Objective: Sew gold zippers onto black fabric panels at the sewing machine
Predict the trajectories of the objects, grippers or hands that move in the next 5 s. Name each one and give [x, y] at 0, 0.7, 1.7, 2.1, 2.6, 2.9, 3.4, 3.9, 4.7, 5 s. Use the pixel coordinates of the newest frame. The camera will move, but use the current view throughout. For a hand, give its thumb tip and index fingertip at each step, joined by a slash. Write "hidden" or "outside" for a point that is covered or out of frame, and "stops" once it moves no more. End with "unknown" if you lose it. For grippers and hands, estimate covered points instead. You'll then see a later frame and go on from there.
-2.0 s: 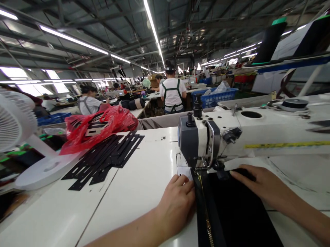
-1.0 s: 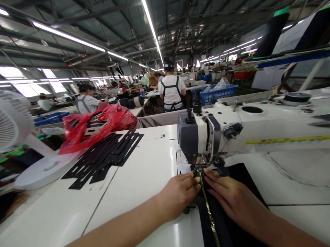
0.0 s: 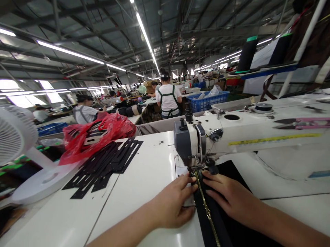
black fabric panel with gold zipper: [224, 206] [229, 206] [228, 208] [231, 207] [226, 196] [223, 189] [221, 177] stops
left hand: [192, 206]/[201, 188] [199, 205]/[203, 195] [202, 216]/[204, 208] [203, 217]/[206, 209] [200, 204]/[204, 199] [198, 194]/[201, 191] [196, 188]/[200, 184] [200, 193]/[200, 190] [197, 196]/[201, 186] [192, 206]/[200, 195]
right hand: [211, 191]/[201, 182] [208, 199]/[204, 197] [219, 211]/[209, 207] [219, 215]/[203, 197] [214, 203]/[201, 189] [211, 190]/[200, 180] [204, 177]/[195, 178] [203, 175]/[201, 178] unknown

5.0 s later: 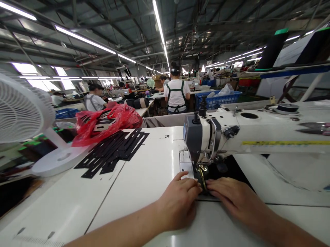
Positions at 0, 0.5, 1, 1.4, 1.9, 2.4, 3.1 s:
black fabric panel with gold zipper: [226, 175] [227, 170] [227, 176] [226, 170] [223, 168] [222, 165] [222, 165]
left hand: [196, 199]/[204, 190] [201, 182]/[201, 183] [202, 188]/[204, 190] [201, 178]/[199, 182] [200, 181]/[201, 183] [199, 176]/[199, 178] [198, 178]/[198, 179]
right hand: [217, 190]/[208, 189] [213, 181]/[205, 183] [221, 192]/[205, 186] [216, 178]/[202, 176] [218, 183]/[204, 177] [213, 173]/[203, 172] [213, 173]/[202, 172]

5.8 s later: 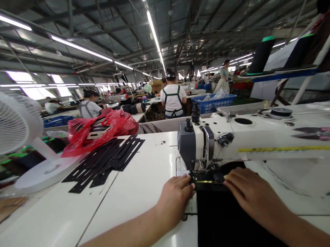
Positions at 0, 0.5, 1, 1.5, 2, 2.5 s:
black fabric panel with gold zipper: [232, 209] [232, 206] [234, 204] stops
left hand: [193, 189]/[195, 188] [194, 190]/[196, 187] [194, 187]/[195, 187] [193, 185]/[194, 185] [193, 182]/[193, 185] [191, 183]/[194, 184]
right hand: [225, 174]/[221, 175] [209, 187]/[198, 182] [208, 185]/[195, 181] [208, 182]/[196, 180] [207, 180]/[196, 178] [205, 182]/[201, 173]

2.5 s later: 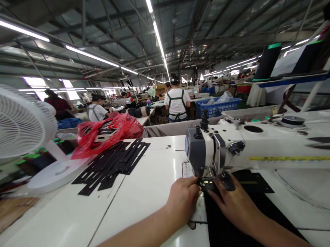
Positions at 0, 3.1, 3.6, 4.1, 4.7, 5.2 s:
left hand: [198, 190]/[201, 191] [170, 227]/[168, 206] [169, 226]/[169, 206] [167, 236]/[168, 212] outside outside/[197, 222]

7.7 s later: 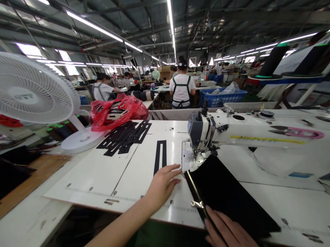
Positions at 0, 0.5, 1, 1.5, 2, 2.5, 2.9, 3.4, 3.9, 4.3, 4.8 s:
black fabric panel with gold zipper: [228, 199] [224, 199] [222, 191] [221, 190] [223, 194] [223, 194] [222, 195] [223, 195] [224, 191] [224, 188] [223, 187]
black slotted zipper frame strip: [161, 158] [161, 158] [161, 158] [161, 158] [161, 158] [168, 185] [170, 197] [169, 194] [198, 191] [188, 185] [198, 188]
left hand: [181, 179]/[186, 173] [207, 207]/[200, 167] [205, 203]/[199, 165] [203, 212]/[202, 201] [202, 214]/[197, 168] [168, 240]/[169, 191] [166, 219]/[173, 190] [169, 173]/[178, 169] [195, 176]/[199, 172] [190, 171]/[195, 163] [195, 176]/[200, 172]

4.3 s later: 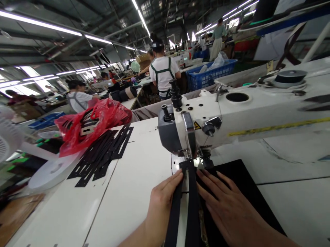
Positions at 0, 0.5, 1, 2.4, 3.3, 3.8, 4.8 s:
black fabric panel with gold zipper: [233, 204] [232, 204] [234, 209] [231, 203] [223, 184] [223, 183] [227, 192]
black slotted zipper frame strip: [184, 204] [198, 206] [197, 205] [200, 203] [199, 188] [199, 189] [201, 196]
left hand: [181, 190]/[186, 175] [189, 195]/[196, 184] [189, 194]/[195, 183] [192, 191]/[197, 183] [191, 178]/[196, 169] stops
right hand: [213, 199]/[192, 180] [213, 201]/[196, 179] [208, 201]/[192, 181] [212, 203]/[194, 184] [209, 187]/[191, 171] stops

